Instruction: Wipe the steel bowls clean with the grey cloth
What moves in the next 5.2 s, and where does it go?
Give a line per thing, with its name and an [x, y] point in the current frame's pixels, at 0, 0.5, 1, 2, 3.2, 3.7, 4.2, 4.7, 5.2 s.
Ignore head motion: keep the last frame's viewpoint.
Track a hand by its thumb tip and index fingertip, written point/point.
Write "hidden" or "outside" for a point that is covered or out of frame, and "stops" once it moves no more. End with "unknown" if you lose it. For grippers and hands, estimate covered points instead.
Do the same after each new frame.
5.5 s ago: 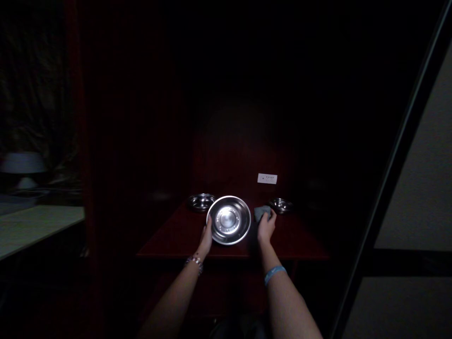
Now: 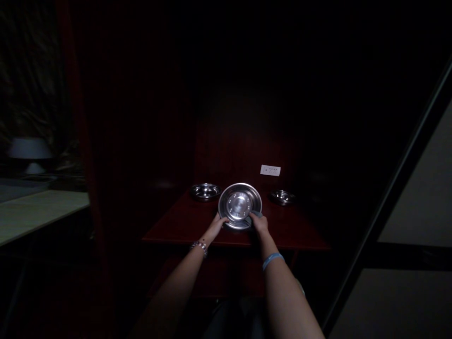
large steel bowl: [240, 206] [240, 207] [243, 210] [240, 206] [238, 206] [235, 204] [238, 208] [241, 213] [244, 217]
grey cloth: [253, 218] [258, 212] [263, 211] [256, 213] [252, 218] [256, 209] [267, 199] [245, 204] [242, 206]
right hand: [250, 213]/[250, 215] [253, 210]/[258, 211] [257, 209]/[261, 209] [253, 210]/[255, 216] [251, 212]/[253, 222] [259, 204]/[258, 212] [262, 204]/[271, 201] [246, 212]/[250, 202] [240, 213]/[242, 204]

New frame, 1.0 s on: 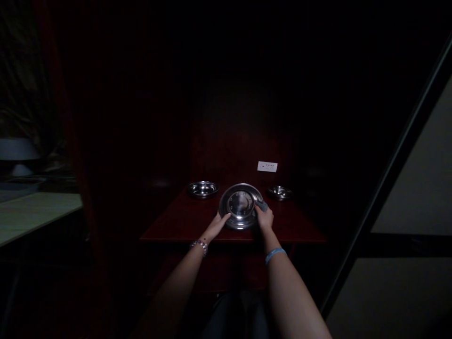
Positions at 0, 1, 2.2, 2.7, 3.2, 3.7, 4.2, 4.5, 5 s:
large steel bowl: [242, 206] [238, 202] [236, 202] [233, 200] [236, 204] [239, 209] [242, 213] [242, 215] [238, 214]
grey cloth: [261, 206] [254, 209] [250, 214] [254, 205] [264, 195] [243, 201] [240, 203] [236, 209] [235, 220]
left hand: [230, 214]/[227, 204] [229, 214]/[229, 207] [225, 212]/[223, 204] [224, 210]/[222, 202] [224, 212]/[226, 207] [225, 215]/[228, 211] [225, 207]/[231, 211] [225, 207]/[230, 208] [218, 204]/[226, 209]
right hand: [255, 205]/[258, 205] [251, 206]/[254, 212] [249, 208]/[252, 217] [257, 200]/[256, 208] [260, 200]/[268, 197] [245, 208]/[247, 198] [238, 210]/[240, 200] [236, 211]/[235, 203] [230, 217]/[231, 220]

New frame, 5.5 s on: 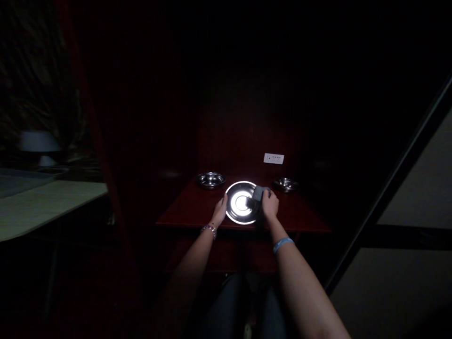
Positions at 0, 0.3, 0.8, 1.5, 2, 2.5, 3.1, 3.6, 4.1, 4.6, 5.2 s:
grey cloth: [258, 195] [256, 195] [241, 200] [252, 193] [246, 212] [247, 195] [242, 198] [236, 205] [247, 193] [243, 202] [246, 202]
right hand: [267, 190]/[264, 192] [262, 192]/[260, 191] [243, 201]/[237, 196] [253, 200]/[248, 194] [243, 212]/[244, 210] [252, 192]/[251, 189] [242, 208]/[244, 197] [236, 208]/[237, 202] [251, 193]/[251, 191] [244, 205]/[243, 196] [251, 195]/[247, 197]

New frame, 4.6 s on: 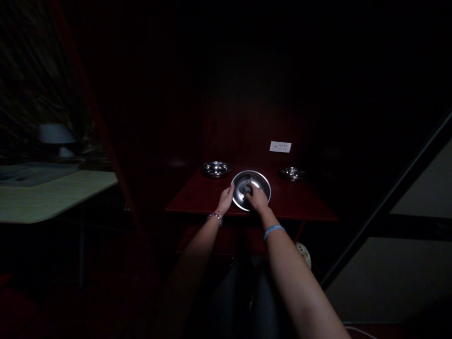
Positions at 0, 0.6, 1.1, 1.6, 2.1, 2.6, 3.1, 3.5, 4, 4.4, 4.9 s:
right hand: [248, 194]/[247, 185] [255, 184]/[251, 186] [250, 195]/[250, 182] [242, 199]/[250, 183] [246, 197]/[249, 183] [242, 198]/[246, 184] [249, 197]/[247, 186] [249, 197]/[244, 188] [249, 198]/[244, 197] [249, 197]/[243, 194] [251, 192]/[249, 189]

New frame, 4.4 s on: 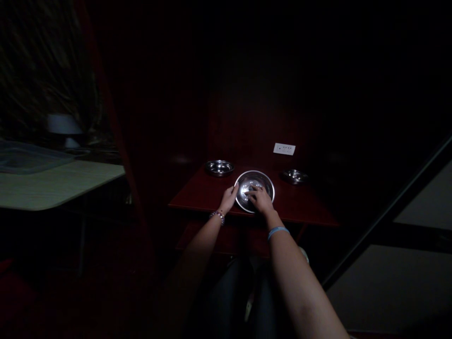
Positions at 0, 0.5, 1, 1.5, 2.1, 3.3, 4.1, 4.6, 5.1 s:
right hand: [251, 197]/[246, 194] [253, 193]/[251, 190] [252, 194]/[251, 193] [252, 194]/[251, 192] [252, 193]/[251, 192] [252, 193]/[251, 189] stops

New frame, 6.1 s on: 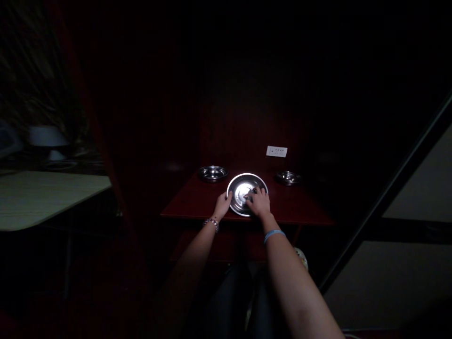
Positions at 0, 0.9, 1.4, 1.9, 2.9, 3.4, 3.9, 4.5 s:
grey cloth: [252, 195] [253, 195] [252, 195] [253, 192] [254, 201] [258, 194] [238, 201] [236, 202]
right hand: [247, 201]/[246, 195] [250, 203]/[252, 194] [254, 202]/[254, 192] [255, 199]/[254, 187] [252, 201]/[254, 202] [257, 196]/[255, 194] [238, 203]/[237, 199] [232, 210]/[232, 198]

